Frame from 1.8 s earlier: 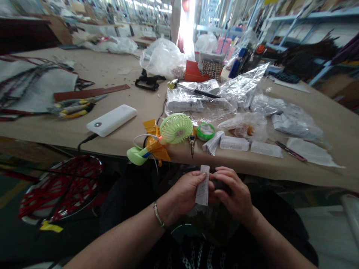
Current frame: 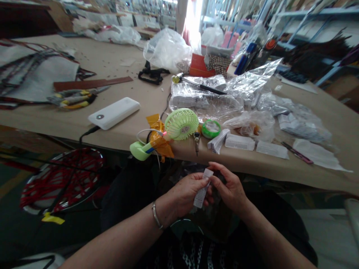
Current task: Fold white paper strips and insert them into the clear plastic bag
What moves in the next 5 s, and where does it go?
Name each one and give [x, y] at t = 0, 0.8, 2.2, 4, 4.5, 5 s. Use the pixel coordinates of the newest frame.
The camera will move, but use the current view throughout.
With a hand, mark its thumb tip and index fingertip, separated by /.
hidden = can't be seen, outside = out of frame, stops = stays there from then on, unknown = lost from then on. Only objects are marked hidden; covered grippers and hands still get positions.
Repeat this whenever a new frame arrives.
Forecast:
white printed paper strip: [203, 188] [199, 168] [197, 159] hidden hidden hidden
clear plastic bag of folded strips: hidden [195, 195] [195, 195] [197, 195] [195, 194] [181, 191]
left hand: [213, 179]/[213, 185] [203, 173]/[205, 177] [194, 157]/[196, 164] [180, 178]/[184, 182] [177, 177]/[181, 180] [165, 174]/[170, 176]
right hand: [213, 177]/[209, 166] [202, 167]/[202, 170] [200, 157]/[199, 160] unknown

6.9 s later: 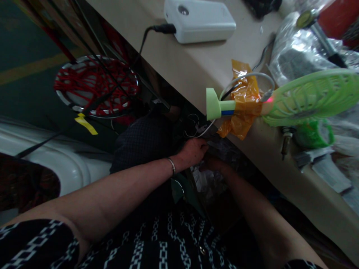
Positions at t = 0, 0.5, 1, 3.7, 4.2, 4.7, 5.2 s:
left hand: [206, 147]/[206, 152] [207, 148]/[208, 153] [208, 148]/[208, 152] [212, 155]/[211, 161] [212, 154]/[211, 159] [214, 152]/[212, 156] [210, 150]/[209, 152]

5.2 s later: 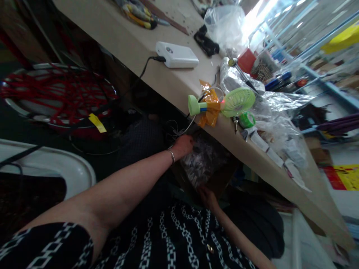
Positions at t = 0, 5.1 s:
right hand: [199, 190]/[196, 192] [180, 158]/[179, 157]

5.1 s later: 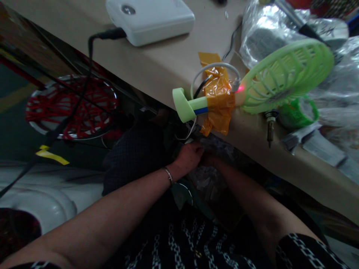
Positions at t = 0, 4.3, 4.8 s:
left hand: [202, 150]/[204, 155] [203, 154]/[205, 158] [204, 155]/[204, 162]
right hand: [192, 161]/[191, 158] [227, 212]/[228, 216] [292, 126]/[298, 107]

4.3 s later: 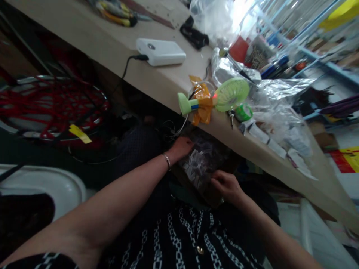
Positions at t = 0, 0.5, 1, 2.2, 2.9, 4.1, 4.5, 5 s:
white printed paper strip: hidden hidden [250, 121] [253, 135] [238, 150] [234, 159] [241, 158] hidden
white printed paper strip: hidden hidden hidden [275, 128] [261, 138] [243, 156] [248, 155] hidden
white printed paper strip: hidden hidden [278, 146] [278, 146] [278, 146] [278, 145] [256, 152] [233, 155]
clear plastic bag of folded strips: [201, 163] [220, 152] stops
right hand: [213, 181]/[214, 184] [242, 119]/[244, 109] [247, 131]/[248, 129] [253, 153]/[249, 152] [257, 144]/[254, 140] [267, 154]/[270, 148] [260, 160]/[260, 158] [236, 163]/[232, 164]

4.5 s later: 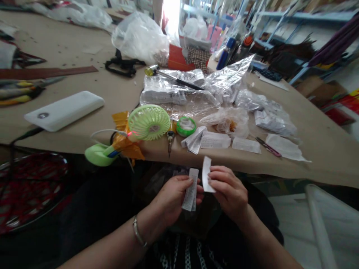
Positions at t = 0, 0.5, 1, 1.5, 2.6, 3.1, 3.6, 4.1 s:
white printed paper strip: [208, 175] [181, 190] [179, 194] [180, 207] [168, 199] [166, 177] [168, 165] [169, 163]
left hand: [196, 181]/[199, 182] [187, 182]/[186, 183] [185, 183]/[189, 186] [188, 194]/[191, 204] [173, 186]/[178, 190] [168, 181]/[171, 186] [164, 165]/[169, 166] [165, 162]/[170, 165]
right hand: [213, 184]/[209, 185] [186, 200]/[181, 203] [193, 187]/[191, 175] [188, 196]/[181, 191] [175, 181]/[174, 177] [169, 173]/[171, 176] [171, 163]/[172, 166] [171, 161]/[172, 164]

